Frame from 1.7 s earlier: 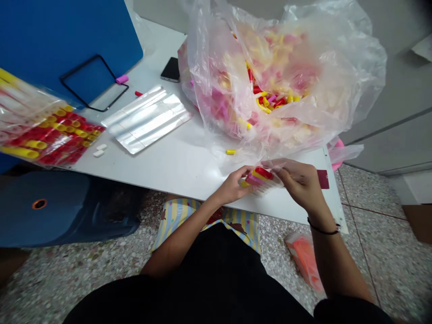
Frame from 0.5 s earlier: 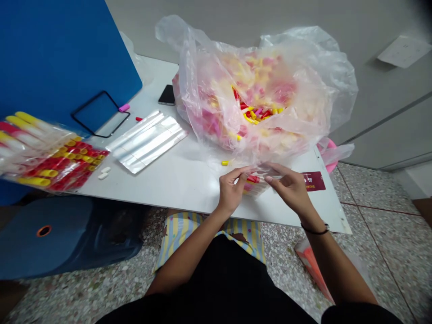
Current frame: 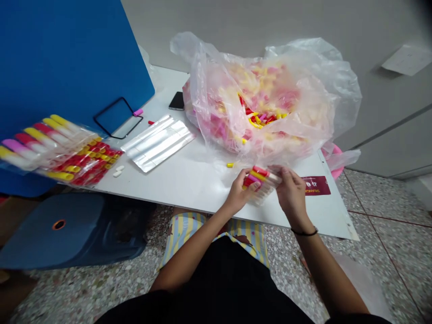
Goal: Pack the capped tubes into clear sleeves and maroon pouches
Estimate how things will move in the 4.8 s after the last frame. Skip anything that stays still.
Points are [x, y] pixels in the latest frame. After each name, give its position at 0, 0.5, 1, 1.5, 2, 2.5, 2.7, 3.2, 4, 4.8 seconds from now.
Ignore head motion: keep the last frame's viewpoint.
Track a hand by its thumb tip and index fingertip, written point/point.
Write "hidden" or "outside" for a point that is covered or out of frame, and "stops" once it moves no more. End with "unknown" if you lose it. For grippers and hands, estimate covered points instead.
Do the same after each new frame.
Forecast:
clear sleeve of capped tubes: [260, 184] [264, 189] [264, 188] [251, 199] [246, 199] [242, 197] [241, 198] [232, 196] [237, 194] hidden
left hand: [259, 180]/[257, 174] [258, 178]/[260, 175] [256, 186]/[250, 180] [240, 196]/[243, 180] [243, 215]/[245, 190] [234, 207]/[234, 183] [228, 219]/[229, 185] [228, 210]/[235, 184] [229, 210]/[235, 186] [231, 202]/[232, 194]
right hand: [283, 169]/[273, 168] [288, 178]/[287, 170] [293, 186]/[292, 180] [271, 193]/[270, 186] [255, 201]/[253, 192] [249, 202]/[246, 194] [249, 201]/[247, 195] [234, 201]/[229, 189] [267, 190]/[270, 186] unknown

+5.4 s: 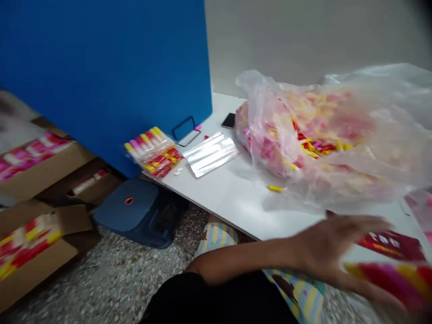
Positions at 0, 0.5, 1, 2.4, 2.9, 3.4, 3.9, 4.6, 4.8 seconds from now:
clear sleeve of capped tubes: hidden [300, 234] [289, 232] [302, 204] [328, 233] [323, 228] [306, 235] stops
left hand: [410, 305]/[392, 238] [309, 202]/[308, 208] [294, 203]/[292, 212] [309, 199]/[315, 195] [323, 220]/[324, 216] [315, 220]/[313, 222] [311, 221]/[311, 222] [296, 253]/[290, 227] [293, 251]/[290, 226]

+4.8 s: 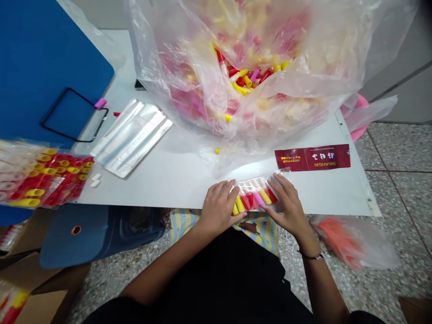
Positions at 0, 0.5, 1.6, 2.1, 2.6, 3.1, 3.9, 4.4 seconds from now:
clear sleeve of capped tubes: [252, 195] [259, 194] [257, 204] [255, 207] [257, 206] [256, 205] [274, 189] [267, 189]
left hand: [246, 212]/[240, 190] [250, 213]/[246, 185] [254, 194]/[252, 195] [254, 184]/[252, 193] [253, 193]/[251, 196] [254, 184]/[250, 192] [269, 168]/[273, 176] [256, 173]/[259, 169]
right hand: [264, 205]/[268, 182] [273, 197]/[276, 183] [274, 192]/[280, 182] [269, 190]/[267, 182] [272, 188]/[275, 176] [270, 187]/[267, 184] [296, 173]/[278, 174] [285, 173]/[265, 177]

